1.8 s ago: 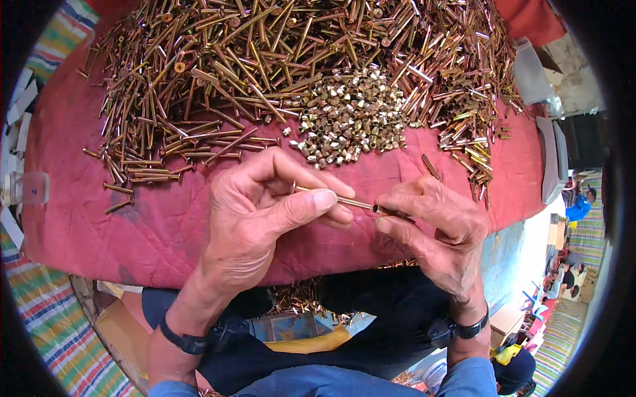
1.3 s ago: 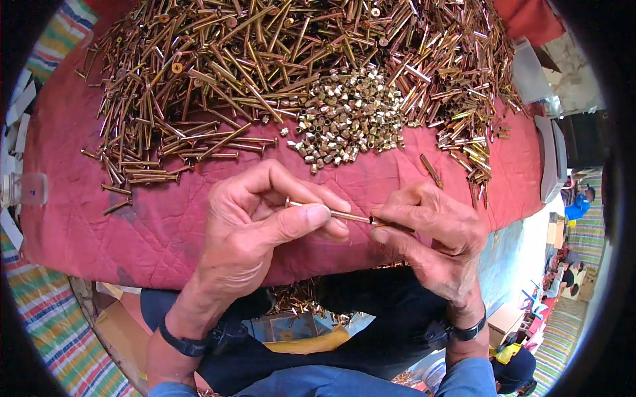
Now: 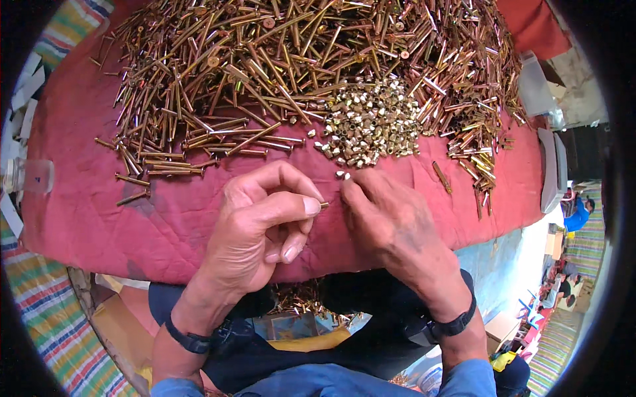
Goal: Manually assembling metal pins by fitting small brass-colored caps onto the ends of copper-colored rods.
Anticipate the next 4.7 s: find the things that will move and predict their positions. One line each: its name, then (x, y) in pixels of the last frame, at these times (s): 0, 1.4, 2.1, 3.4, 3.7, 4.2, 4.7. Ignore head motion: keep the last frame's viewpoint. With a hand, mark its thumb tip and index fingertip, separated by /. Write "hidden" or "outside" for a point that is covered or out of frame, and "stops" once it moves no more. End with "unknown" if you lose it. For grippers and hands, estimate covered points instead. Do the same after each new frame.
long copper-colored bolt: (322, 205) (358, 240) (361, 241) hidden hidden hidden hidden
small brass cap: (346, 177) (368, 239) (370, 241) hidden hidden hidden hidden
long copper-colored bolt: hidden hidden hidden hidden hidden (338, 236) (333, 254)
copper-colored sleeve tube: (442, 178) (442, 178) (442, 178) (429, 179) (403, 206) (393, 238) (347, 254)
left hand: (308, 198)/(312, 199) (352, 234)/(334, 234) (352, 233)/(335, 235) (270, 130)/(267, 124) (302, 137)/(305, 128) (358, 241)/(366, 230) (343, 194)/(361, 230)
right hand: (359, 213)/(352, 189) (378, 248)/(383, 240) (377, 255)/(380, 241) (428, 191)/(432, 183) (405, 220)/(409, 208) (398, 248)/(401, 233) (371, 230)/(374, 215)

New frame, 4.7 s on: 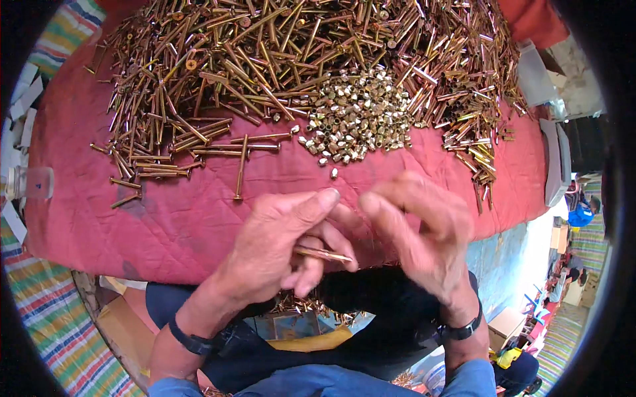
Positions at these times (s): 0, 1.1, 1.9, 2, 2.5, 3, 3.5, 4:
long copper-colored bolt: (318, 254) hidden (314, 216) (319, 219) (337, 234) (333, 239) (336, 237) (339, 236)
small brass cap: (334, 173) hidden hidden hidden hidden (340, 239) (343, 237) (347, 235)
left hand: (326, 192)/(348, 229) (321, 186)/(320, 191) (300, 208)/(297, 214) (306, 212)/(303, 218) (323, 224)/(320, 232) (322, 231)/(318, 233) (338, 241)/(327, 243) (329, 225)/(321, 234)
right hand: (357, 228)/(360, 213) (366, 199)/(364, 186) (351, 215)/(339, 196) (353, 212)/(340, 195) (352, 220)/(340, 215) (350, 248)/(338, 227) (351, 253)/(350, 243) (368, 238)/(362, 226)

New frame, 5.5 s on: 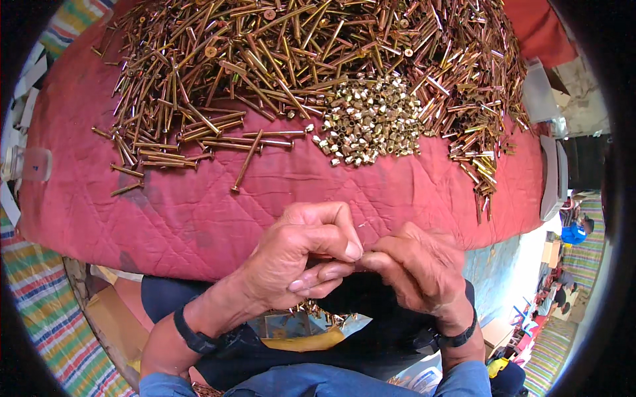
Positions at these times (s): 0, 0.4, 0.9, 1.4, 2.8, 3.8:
long copper-colored bolt: (247, 161) (247, 161) (247, 161) hidden (296, 193) (272, 165)
left hand: (352, 244)/(350, 245) (343, 233)/(342, 239) (310, 216)/(299, 208) (268, 159)/(264, 139) (300, 172)/(306, 168) (360, 239)/(364, 236)
right hand: (365, 266)/(366, 241) (355, 257)/(362, 237) (505, 181)/(507, 157) (477, 149)/(479, 145) (439, 173)/(434, 149) (383, 243)/(382, 218)

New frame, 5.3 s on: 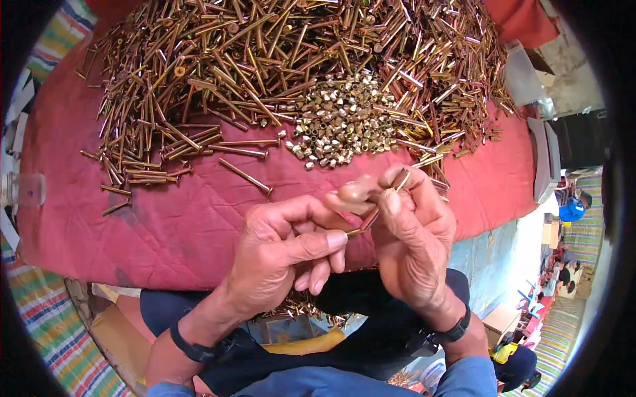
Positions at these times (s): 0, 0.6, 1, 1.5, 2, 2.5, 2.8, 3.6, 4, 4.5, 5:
long copper-colored bolt: (350, 233) (340, 225) (336, 224) (337, 233) (324, 242) (334, 225) (328, 228) (333, 238) (336, 249) stops
copper-colored sleeve tube: (384, 201) (381, 195) (382, 199) (383, 208) (318, 243) hidden hidden hidden hidden hidden hidden
small brass cap: hidden hidden hidden hidden hidden hidden hidden (354, 234) (344, 249) (346, 246) (345, 255)
left hand: (337, 230)/(348, 225) (321, 225)/(331, 222) (316, 222)/(326, 219) (318, 231)/(326, 227) (306, 218)/(336, 219) (314, 211)/(338, 218) (314, 220)/(318, 226) (326, 230)/(316, 234) (329, 240)/(325, 243) (335, 242)/(324, 241) (334, 247)/(329, 247)
right hand: (397, 198)/(383, 178) (395, 196)/(386, 170) (390, 202)/(386, 168) (378, 220)/(393, 174) (377, 212)/(372, 184) (376, 166)/(375, 145) (375, 168)/(383, 166) (360, 242)/(354, 226) (350, 256)/(346, 235) (369, 247)/(369, 246) (353, 261)/(353, 247)

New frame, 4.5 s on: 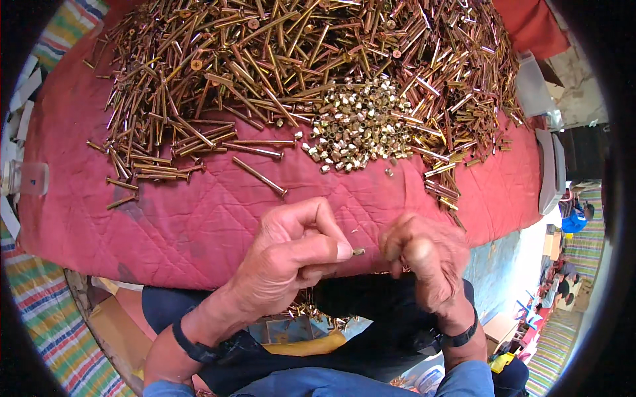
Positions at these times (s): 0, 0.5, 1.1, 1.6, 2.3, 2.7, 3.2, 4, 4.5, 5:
long copper-colored bolt: (259, 177) (259, 177) (259, 177) (259, 177) (286, 180) (321, 212) (335, 231) (336, 228) (340, 246) (344, 238)
copper-colored sleeve tube: hidden hidden hidden hidden (433, 144) (407, 196) (373, 230) (391, 218) (335, 247) hidden
small brass cap: (389, 172) (389, 172) (389, 172) (389, 172) (389, 172) (389, 172) (389, 172) (389, 172) (389, 172) (377, 197)
left hand: (348, 247)/(336, 246) (347, 253)/(341, 252) (347, 251)/(339, 253) (307, 263)/(321, 255) (283, 187)/(289, 171) (317, 211)/(313, 207) (334, 232)/(327, 227) (323, 226)/(312, 224) (330, 222)/(350, 235) (332, 232)/(329, 235)
right hand: (381, 254)/(380, 252) (363, 267)/(364, 252) (358, 270)/(363, 256) (442, 190)/(443, 173) (439, 158)/(441, 150) (404, 208)/(405, 190) (378, 240)/(378, 222) (411, 224)/(406, 180) (403, 191)/(402, 171) (384, 188)/(387, 179)

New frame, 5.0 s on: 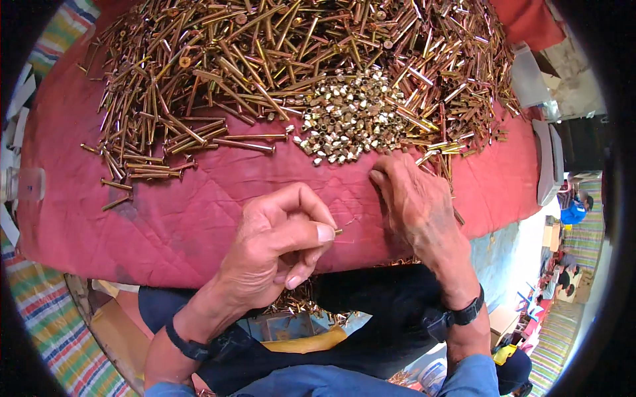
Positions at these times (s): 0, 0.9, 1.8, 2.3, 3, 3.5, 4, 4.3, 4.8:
long copper-colored bolt: (338, 232) (338, 246) (338, 245) (342, 247) hidden hidden hidden hidden hidden
small brass cap: (371, 188) (343, 246) (346, 243) (348, 246) hidden hidden hidden hidden hidden
long copper-colored bolt: (243, 145) (243, 145) (243, 145) (243, 145) (264, 146) (316, 198) (330, 220) (327, 228) (323, 241)
copper-colored sleeve tube: (424, 158) (424, 158) (424, 158) (424, 158) (410, 170) (397, 197) (375, 231) (354, 236) (315, 244)
left hand: (325, 226)/(322, 229) (332, 239)/(317, 239) (331, 240)/(319, 241) (333, 241)/(321, 242) (245, 163)/(254, 146) (290, 184)/(286, 179) (314, 214)/(307, 210) (335, 213)/(353, 236) (327, 217)/(347, 222)
right hand: (378, 181)/(381, 171) (352, 253)/(345, 234) (356, 253)/(358, 230) (349, 257)/(348, 233) (424, 174)/(415, 154) (394, 206)/(395, 183) (372, 242)/(372, 219) (329, 280)/(323, 257) (391, 163)/(390, 148)

